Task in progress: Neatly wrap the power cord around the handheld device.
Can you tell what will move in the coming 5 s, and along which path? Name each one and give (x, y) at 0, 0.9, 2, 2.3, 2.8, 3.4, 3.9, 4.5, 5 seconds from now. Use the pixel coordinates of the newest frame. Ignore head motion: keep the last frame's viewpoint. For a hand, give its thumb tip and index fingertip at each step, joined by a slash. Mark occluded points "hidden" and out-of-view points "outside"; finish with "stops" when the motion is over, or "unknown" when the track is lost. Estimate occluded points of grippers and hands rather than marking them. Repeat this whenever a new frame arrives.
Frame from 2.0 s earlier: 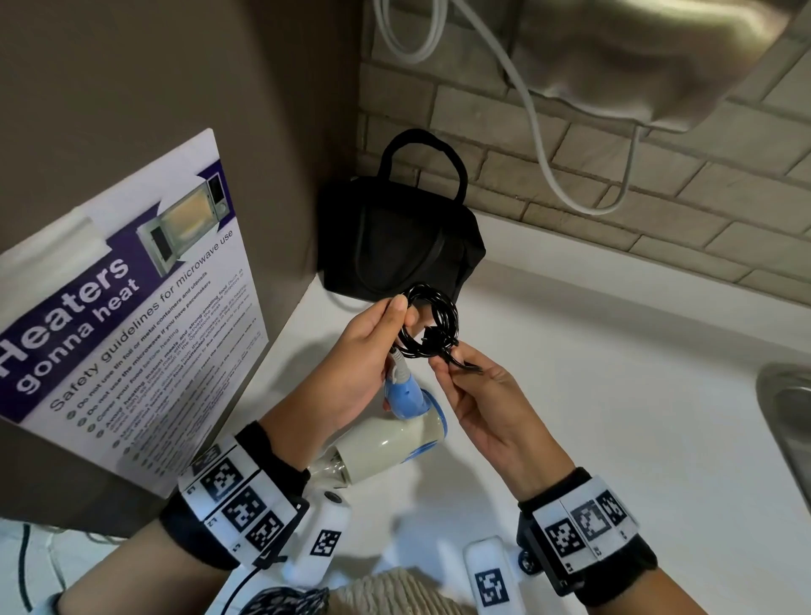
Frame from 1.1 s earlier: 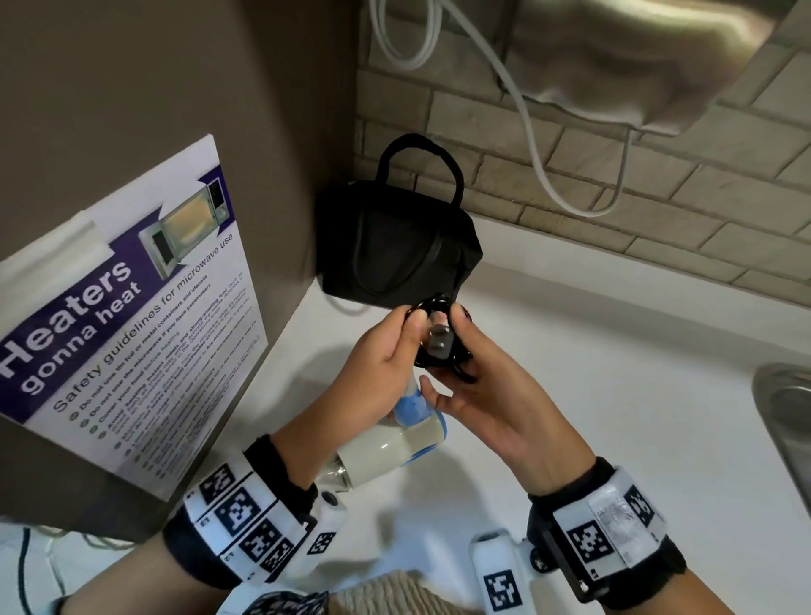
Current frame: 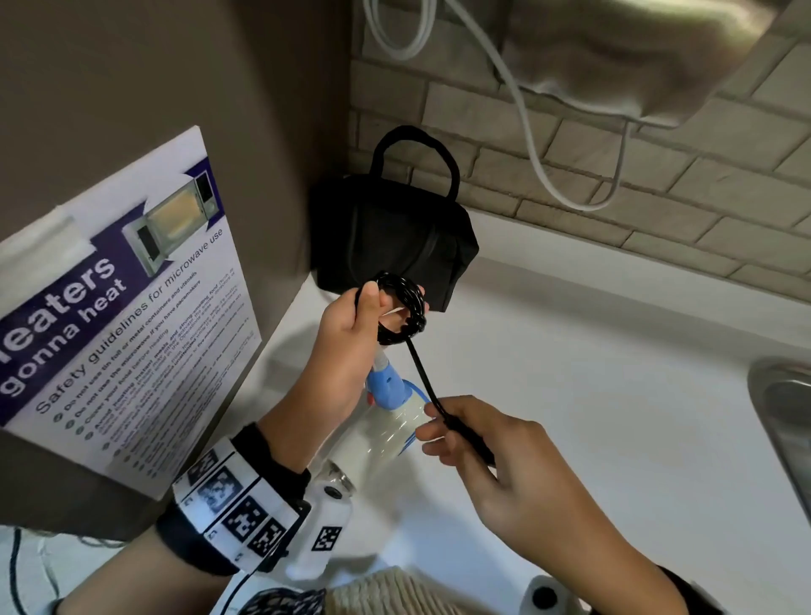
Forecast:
black power cord: (397, 309) (391, 310) (403, 308) (407, 313) (432, 329) (435, 327) (434, 336) (444, 336) (458, 357)
left hand: (375, 275)/(405, 296) (415, 282)/(407, 295) (385, 267)/(411, 286) (391, 269)/(420, 292) (429, 282)/(436, 317) (423, 285)/(441, 289) (429, 297)/(448, 306) (439, 292)/(454, 292) (460, 335)/(477, 331)
right hand: (455, 439)/(421, 422) (452, 416)/(442, 429) (483, 339)/(479, 329) (462, 387)/(448, 339) (443, 368)/(430, 359) (449, 341)/(438, 315) (419, 347)/(417, 328) (455, 290)/(457, 287) (470, 285)/(477, 281)

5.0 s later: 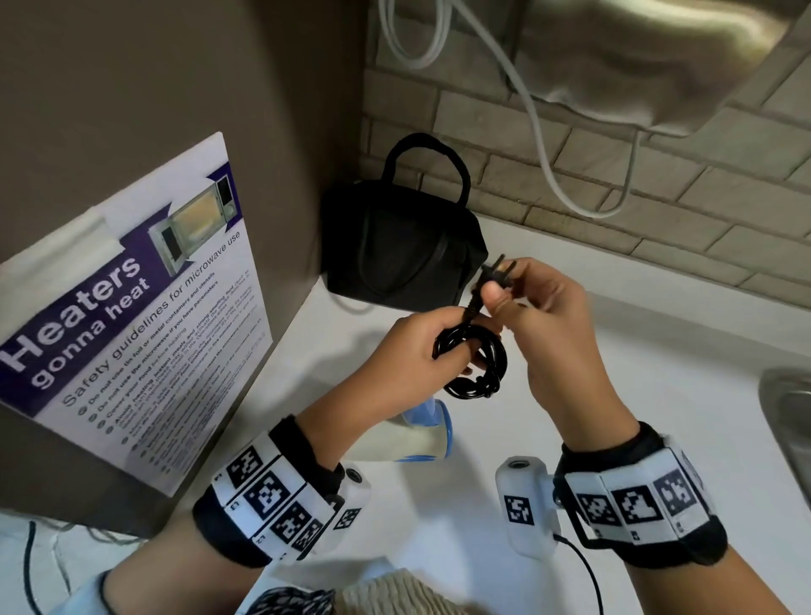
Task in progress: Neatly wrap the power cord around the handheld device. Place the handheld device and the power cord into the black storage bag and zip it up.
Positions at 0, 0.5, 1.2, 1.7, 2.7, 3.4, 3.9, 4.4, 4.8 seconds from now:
white and blue hair dryer: (399, 440) (397, 429) (441, 487) (463, 506) (453, 502) stops
black power cord: (471, 359) (463, 341) (520, 380) (519, 411) hidden (520, 423) stops
black storage bag: (403, 245) (403, 245) (403, 245) (403, 245) (403, 245) (390, 259) (338, 374) (330, 383) (333, 383)
left hand: (471, 338)/(488, 335) (463, 336)/(449, 294) (480, 426)/(470, 405) (488, 442)/(472, 432) (419, 385)/(414, 369) (329, 357)/(333, 339) (310, 323)/(316, 298) (294, 332)/(291, 312) (293, 339)/(293, 316)
right hand: (481, 289)/(488, 285) (487, 301)/(491, 306) (534, 373)/(548, 372) (529, 404)/(539, 407) (444, 346)/(453, 309) (448, 246)/(435, 234) (400, 330)/(385, 321) (408, 298)/(392, 316) (415, 340)/(409, 339)

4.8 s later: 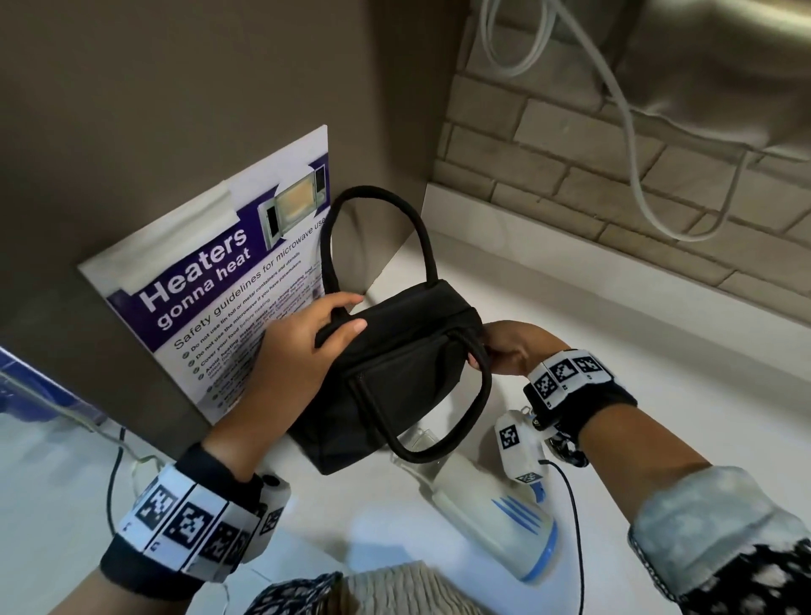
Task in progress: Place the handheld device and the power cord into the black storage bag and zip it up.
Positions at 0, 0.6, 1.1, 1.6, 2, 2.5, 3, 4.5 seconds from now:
white and blue hair dryer: (492, 511) (492, 511) (492, 511) (492, 511) (492, 511) (492, 511) (492, 511) (505, 531)
black power cord: (568, 448) (568, 448) (568, 448) (568, 448) (568, 448) (568, 448) (568, 448) (563, 430)
black storage bag: (387, 372) (405, 359) (406, 339) (406, 339) (399, 359) (411, 347) (408, 323) (415, 332)
left hand: (360, 322)/(362, 301) (360, 335)/(363, 335) (361, 318)/(343, 352) (359, 319)/(346, 346) (381, 311)/(345, 356) (393, 285)/(351, 325) (384, 274)/(347, 315) (452, 519)/(527, 485)
right hand: (470, 343)/(465, 342) (492, 284)/(493, 278) (500, 266)/(486, 258) (523, 268)/(523, 257) (458, 301)/(445, 297) (435, 315)/(429, 319) (368, 406)/(363, 427) (575, 456)/(560, 421)

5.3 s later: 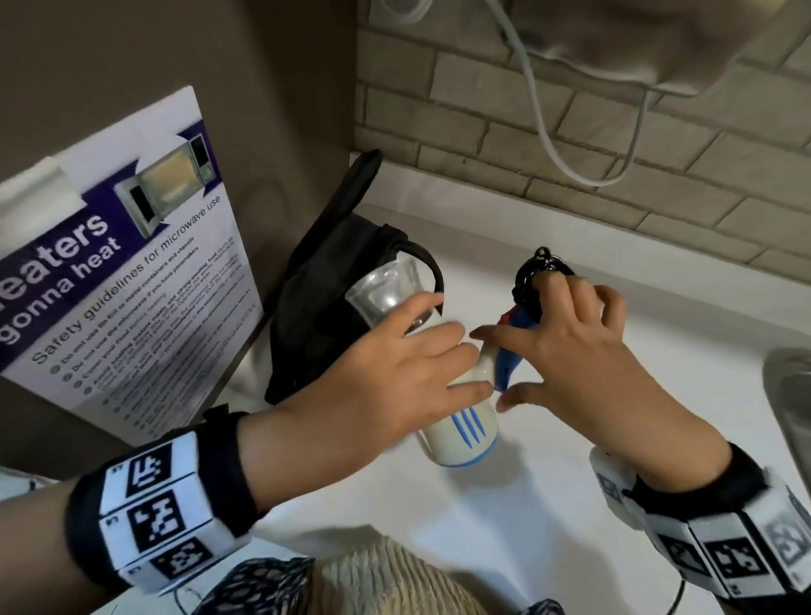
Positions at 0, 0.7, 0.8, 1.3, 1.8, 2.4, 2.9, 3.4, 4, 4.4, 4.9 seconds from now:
white and blue hair dryer: (444, 380) (394, 253) (390, 233) (340, 197) (342, 291) (346, 355) (347, 352) (347, 326) hidden hidden hidden
black power cord: (541, 279) (501, 217) (502, 201) (448, 137) (415, 177) hidden hidden hidden hidden hidden hidden
black storage bag: (329, 302) (327, 314) (330, 318) (339, 326) (352, 337) stops
left hand: (430, 355)/(460, 371) (324, 277)/(322, 239) (311, 285)/(275, 243) (312, 261)/(300, 265) (304, 276)/(313, 266) (309, 267)/(316, 290) (304, 267)/(300, 296) (322, 315)/(284, 267) (319, 280)/(305, 280) (323, 326)/(308, 333) (312, 383)/(306, 416)
right hand: (495, 414)/(487, 337) (483, 285)/(484, 258) (481, 269)/(487, 239) (461, 205)/(443, 176) (426, 220)/(406, 215) (374, 303)/(366, 310) (368, 301)/(356, 309) (365, 316)/(381, 328) (363, 280)/(369, 286) (360, 291)/(367, 303) (372, 280)/(361, 301)

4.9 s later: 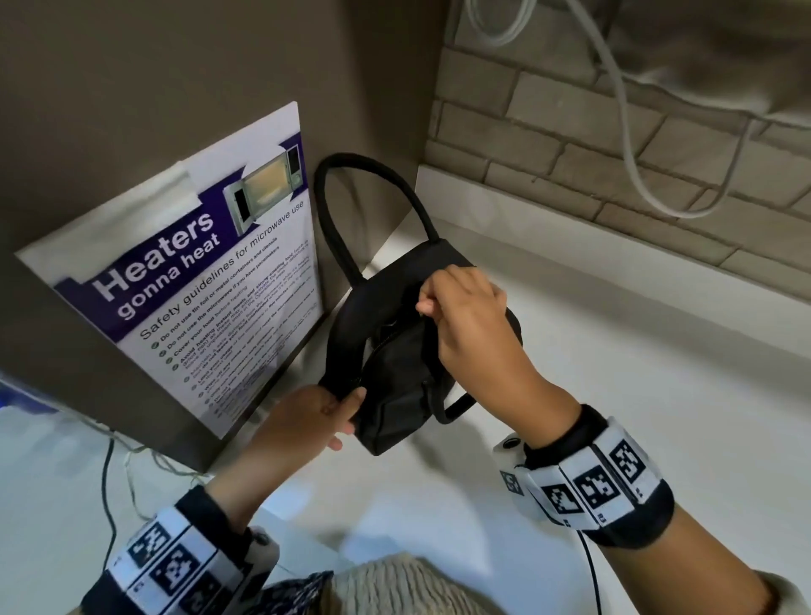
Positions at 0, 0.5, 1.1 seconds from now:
black storage bag: (405, 345) (419, 338) (434, 334)
left hand: (363, 386)/(353, 417) (348, 376)/(351, 391) (394, 329)/(387, 329)
right hand: (437, 294)/(423, 313) (445, 312)/(434, 322) (392, 319)/(388, 313)

